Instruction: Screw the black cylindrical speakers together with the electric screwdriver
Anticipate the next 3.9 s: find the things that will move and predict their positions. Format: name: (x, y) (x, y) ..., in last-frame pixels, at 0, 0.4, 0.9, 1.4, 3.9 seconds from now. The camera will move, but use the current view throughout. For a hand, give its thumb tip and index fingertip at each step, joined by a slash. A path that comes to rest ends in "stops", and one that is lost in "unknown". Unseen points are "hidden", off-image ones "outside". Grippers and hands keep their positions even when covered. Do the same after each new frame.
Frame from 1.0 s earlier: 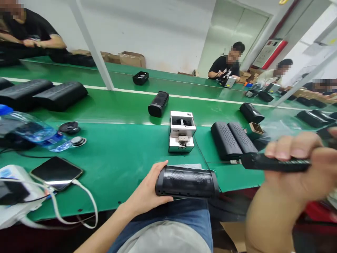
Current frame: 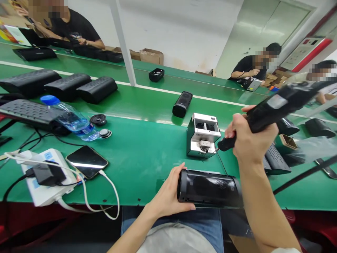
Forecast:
black electric screwdriver: (266, 114) (254, 129) (208, 130) (211, 132) (249, 124)
black cylindrical speaker: (210, 188) (209, 189) (202, 187) (204, 188) (209, 187)
left hand: (193, 208)/(184, 163) (195, 209)/(185, 163) (189, 195)/(185, 166) (189, 194)/(184, 168) (195, 207)/(186, 165)
right hand: (234, 114)/(243, 111) (228, 120)/(239, 111) (184, 131)/(196, 128) (177, 140)/(197, 143) (242, 116)/(251, 112)

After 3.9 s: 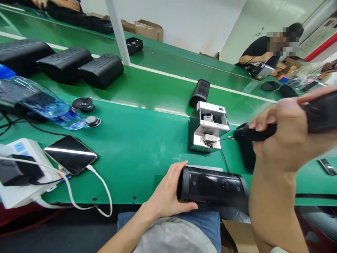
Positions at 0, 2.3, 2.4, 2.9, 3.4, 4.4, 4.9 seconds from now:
black electric screwdriver: (292, 121) (236, 138) (250, 143) outside (317, 97) hidden hidden
black cylindrical speaker: (213, 187) (197, 189) (203, 189) (210, 188) (211, 188) (201, 178) (200, 176)
left hand: (196, 207)/(188, 162) (189, 191)/(182, 164) (190, 194)/(184, 164) (194, 202)/(186, 163) (191, 201)/(186, 162) (196, 217)/(189, 165) (195, 211)/(188, 163)
right hand: (282, 109)/(300, 104) (202, 152)/(223, 147) (207, 151)/(225, 148) (284, 98)/(300, 103) (262, 103)/(275, 100) unknown

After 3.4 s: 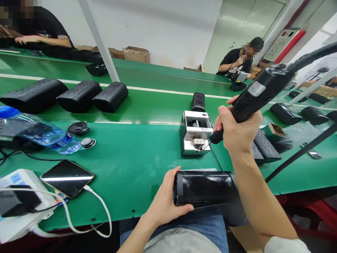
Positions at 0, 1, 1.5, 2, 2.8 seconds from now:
black electric screwdriver: (252, 100) hidden hidden (274, 122) (280, 114)
black cylindrical speaker: (205, 188) (196, 181) (196, 179) (207, 189) (206, 188)
left hand: (190, 205)/(180, 168) (195, 220)/(184, 171) (195, 216)/(184, 169) (194, 212)/(181, 168) (191, 206)/(180, 168)

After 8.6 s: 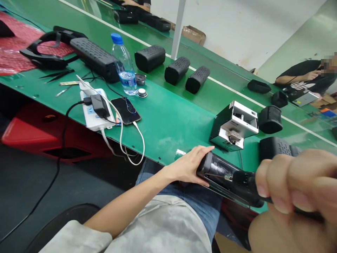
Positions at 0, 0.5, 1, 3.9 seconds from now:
black cylindrical speaker: (229, 179) (222, 175) (217, 172) (229, 175)

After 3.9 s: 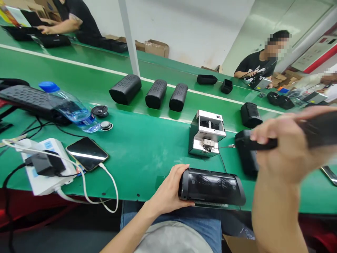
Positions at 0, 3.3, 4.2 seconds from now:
black electric screwdriver: (298, 134) (331, 147) (278, 109)
right hand: (282, 120)/(307, 118) (304, 135)/outside (241, 112)/(252, 110)

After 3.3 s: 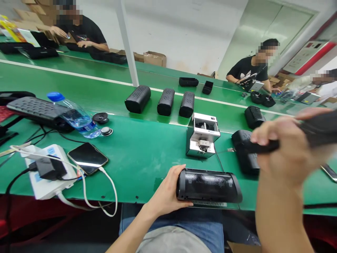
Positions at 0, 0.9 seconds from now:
black electric screwdriver: (298, 135) (258, 106)
right hand: (276, 126)/(304, 120) (227, 111)/(237, 109)

